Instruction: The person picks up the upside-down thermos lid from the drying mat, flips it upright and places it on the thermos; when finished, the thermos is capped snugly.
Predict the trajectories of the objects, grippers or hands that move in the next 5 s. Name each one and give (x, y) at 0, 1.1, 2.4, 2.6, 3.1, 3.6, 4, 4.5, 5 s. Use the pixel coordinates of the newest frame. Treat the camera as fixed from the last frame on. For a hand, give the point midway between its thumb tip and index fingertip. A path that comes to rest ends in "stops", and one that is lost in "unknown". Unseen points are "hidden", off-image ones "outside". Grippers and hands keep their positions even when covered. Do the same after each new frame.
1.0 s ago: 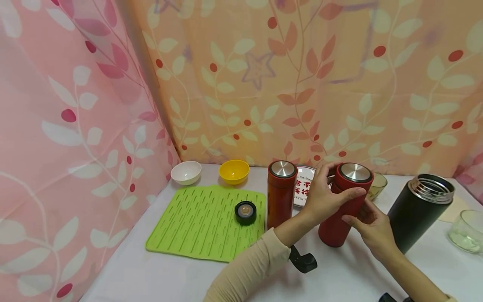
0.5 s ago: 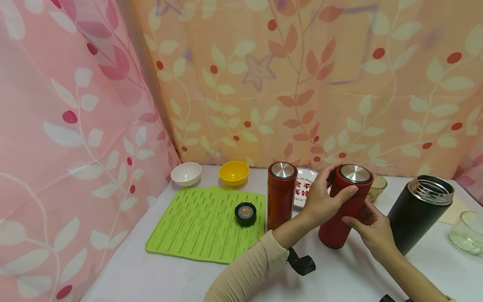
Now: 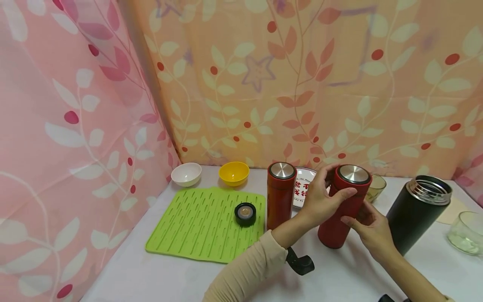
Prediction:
left hand: (351, 177) (355, 177) (355, 180) (354, 181) (351, 179) (350, 178) (343, 178) (328, 219) (251, 208)

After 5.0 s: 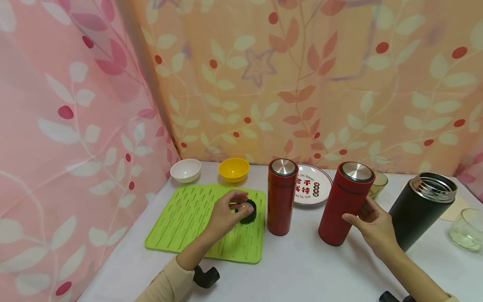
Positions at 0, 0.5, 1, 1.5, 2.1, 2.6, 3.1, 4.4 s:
black thermos lid: (246, 211) (245, 210) (246, 208) (253, 195) (291, 211) (311, 216) (312, 213) (318, 214)
left hand: (252, 205) (244, 208) (246, 206) (251, 194) (288, 211) (306, 215) (304, 214) (315, 215)
right hand: (349, 202) (350, 203) (348, 202) (359, 203) (356, 210) (323, 211) (326, 208) (374, 209)

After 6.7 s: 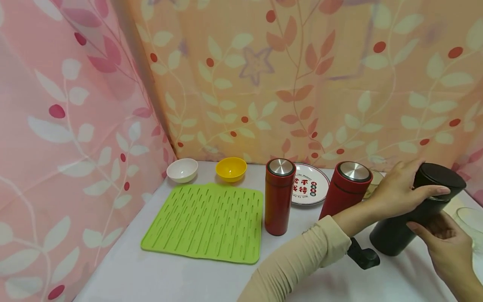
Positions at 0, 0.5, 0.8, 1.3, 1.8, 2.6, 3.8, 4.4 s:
left hand: (442, 182) (437, 178) (435, 178) (432, 178) (435, 180) (438, 182) (435, 181) (430, 182)

